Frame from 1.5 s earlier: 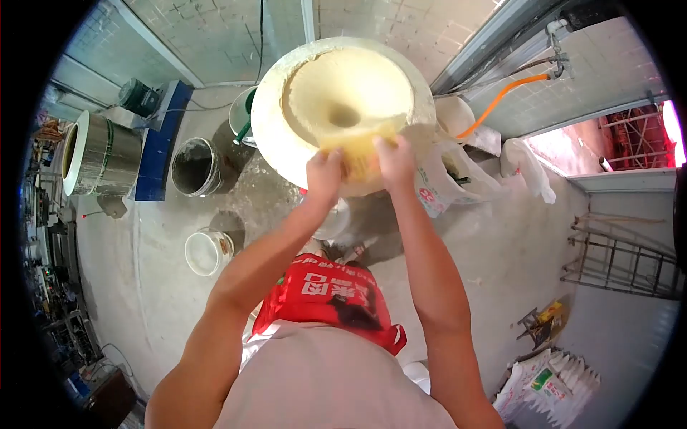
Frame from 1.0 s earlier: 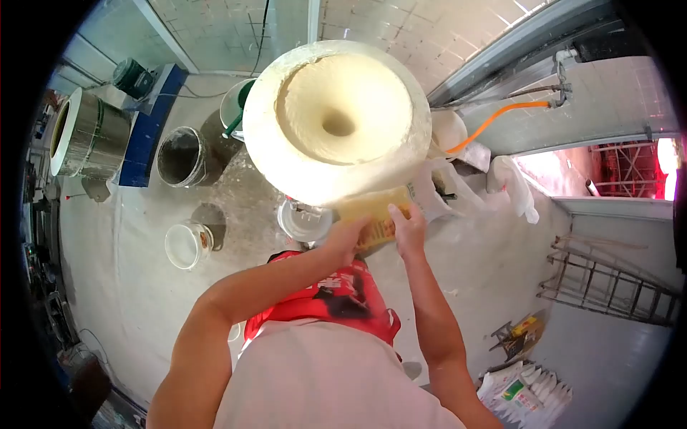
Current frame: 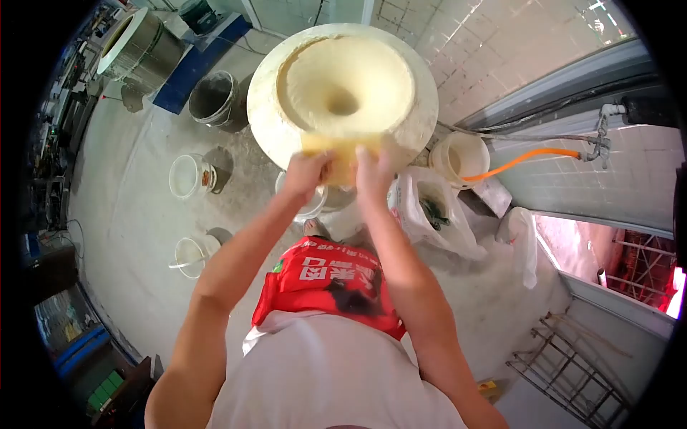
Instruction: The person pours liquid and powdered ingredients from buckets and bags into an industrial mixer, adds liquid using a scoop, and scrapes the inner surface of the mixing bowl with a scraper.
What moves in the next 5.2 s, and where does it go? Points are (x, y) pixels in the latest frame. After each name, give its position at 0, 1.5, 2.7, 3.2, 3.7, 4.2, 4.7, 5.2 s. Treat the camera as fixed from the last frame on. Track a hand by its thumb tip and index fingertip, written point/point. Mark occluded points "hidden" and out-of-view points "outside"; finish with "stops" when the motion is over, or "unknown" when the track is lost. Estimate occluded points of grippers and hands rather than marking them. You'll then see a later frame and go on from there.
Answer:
yellow plastic scraper: (341, 159) (381, 140) (424, 175) (422, 160) (422, 146) (415, 141) (419, 136) (440, 136)
left hand: (329, 151)/(331, 155) (372, 140)/(380, 148) (422, 181)/(423, 190) (417, 163)/(420, 169) (413, 146)/(418, 153) (411, 143)/(410, 146) (415, 135)/(417, 139) (438, 137)/(440, 146)
right hand: (363, 147)/(365, 147) (400, 122)/(396, 121) (438, 159)/(437, 159) (431, 140)/(433, 143) (429, 124)/(432, 129) (426, 118)/(425, 120) (426, 109)/(426, 115) (443, 116)/(446, 121)

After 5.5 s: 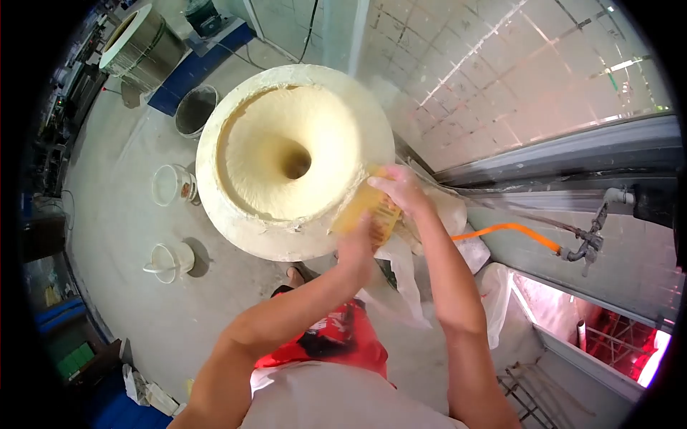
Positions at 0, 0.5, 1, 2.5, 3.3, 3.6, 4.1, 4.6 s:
yellow plastic scraper: (368, 209) (306, 195) (354, 217) (382, 176) (408, 162) (380, 118) (335, 120) (380, 97)
left hand: (365, 213)/(372, 218) (302, 208)/(314, 202) (289, 279)/(297, 271) (187, 271)/(187, 273) (194, 274)/(194, 278) (192, 275)/(192, 279) (197, 288)/(199, 288) (198, 282)/(200, 281)
right hand: (374, 181)/(377, 186) (326, 178)/(325, 164) (362, 216)/(365, 206) (385, 169)/(391, 169) (411, 154)/(411, 152) (381, 107)/(383, 108) (338, 105)/(339, 103) (375, 85)/(376, 87)

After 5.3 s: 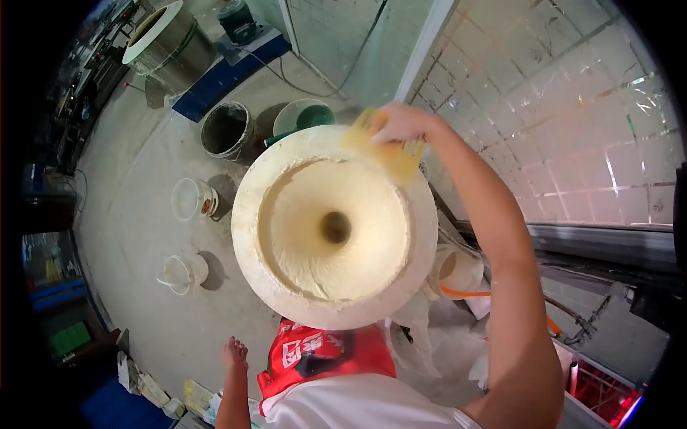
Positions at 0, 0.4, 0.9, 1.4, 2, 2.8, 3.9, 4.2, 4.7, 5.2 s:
yellow plastic scraper: (384, 146) (422, 201) (433, 210) (410, 189) (322, 164) (329, 250) (360, 140) (336, 135) (350, 237) (375, 282)
left hand: (231, 338)/(232, 338) (229, 326)/(230, 323) (230, 327)/(230, 327) (234, 332)/(233, 331) (226, 346)/(226, 346) (231, 350)/(231, 348) (217, 344)/(217, 341) (218, 347)/(217, 343) (218, 328)/(219, 328) (223, 323)/(223, 321)
right hand: (376, 146)/(374, 142) (418, 188)/(417, 189) (435, 202)/(437, 200) (413, 178)/(415, 178) (310, 152)/(314, 149) (321, 242)/(325, 233) (349, 136)/(351, 135) (327, 139)/(326, 135) (345, 230)/(346, 219) (377, 296)/(366, 279)

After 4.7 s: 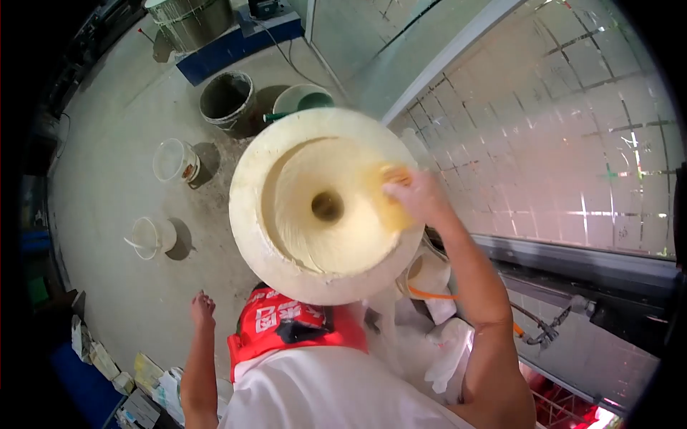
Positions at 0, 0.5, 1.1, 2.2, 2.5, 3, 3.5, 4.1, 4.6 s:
yellow plastic scraper: (392, 196) (395, 242) (437, 243) (348, 122) (421, 225) (406, 283) (381, 289) (320, 275) (352, 236)
left hand: (201, 293)/(202, 293) (204, 289)/(204, 287) (197, 280)/(197, 280) (193, 319)/(193, 316) (196, 295)/(197, 290) (173, 265)/(174, 260) (252, 297)/(256, 291) (304, 277)/(306, 275) (331, 230)/(330, 235)
right hand: (391, 189)/(389, 182) (395, 254)/(389, 238) (436, 251)/(439, 241) (346, 114)/(346, 115) (431, 218)/(427, 215) (417, 285)/(418, 282) (387, 293)/(390, 291) (332, 283)/(332, 283) (358, 253)/(354, 254)

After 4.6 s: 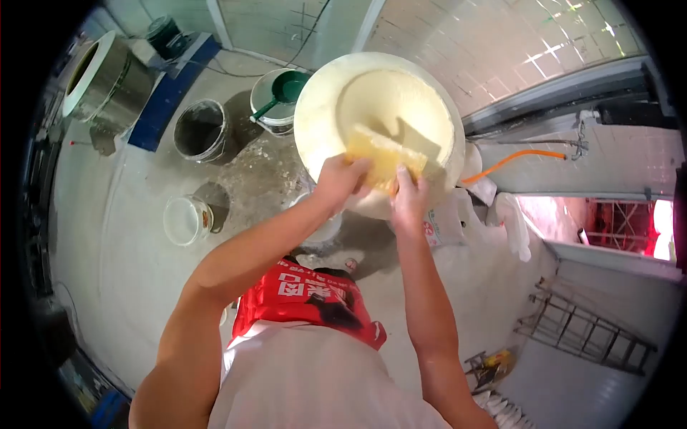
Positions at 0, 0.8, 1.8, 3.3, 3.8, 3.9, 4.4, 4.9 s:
yellow plastic scraper: (384, 161) (346, 191) (385, 222) (408, 163) (396, 197) (376, 185) (397, 219) (441, 191)
left hand: (363, 166)/(364, 173) (332, 188)/(332, 194) (385, 230)/(384, 229) (338, 236)/(340, 236) (207, 224)/(209, 227) (202, 223)/(203, 226) (209, 213)/(210, 217) (233, 242)/(234, 243)
right hand: (398, 174)/(396, 176) (366, 197)/(364, 196) (409, 215)/(406, 216) (413, 178)/(414, 169) (399, 214)/(401, 211) (384, 205)/(387, 202) (402, 221)/(402, 217) (449, 192)/(447, 188)

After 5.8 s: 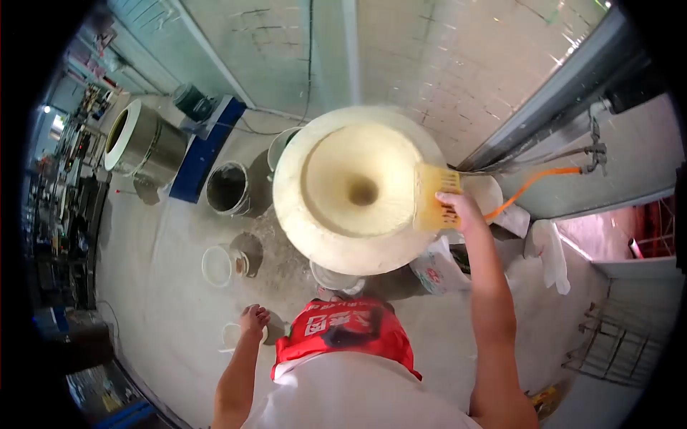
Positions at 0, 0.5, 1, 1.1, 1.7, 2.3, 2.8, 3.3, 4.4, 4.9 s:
yellow plastic scraper: (438, 197) (453, 158) (360, 104) (337, 107) (300, 126) (290, 140) (371, 158) (433, 226) (333, 150) (337, 153)
left hand: (256, 306)/(257, 306) (250, 326)/(251, 327) (278, 345)/(279, 347) (284, 355)/(284, 357) (304, 373)/(304, 375) (309, 375)/(309, 377) (296, 351)/(297, 353) (274, 331)/(274, 332) (330, 377)/(331, 378) (316, 371)/(318, 370)
right hand: (444, 191)/(443, 190) (454, 154)/(453, 153) (357, 104)/(361, 104) (334, 108)/(336, 108) (299, 127)/(299, 128) (290, 141)/(288, 144) (374, 156)/(372, 154) (446, 231)/(445, 222) (337, 142)/(333, 144) (340, 147)/(339, 144)

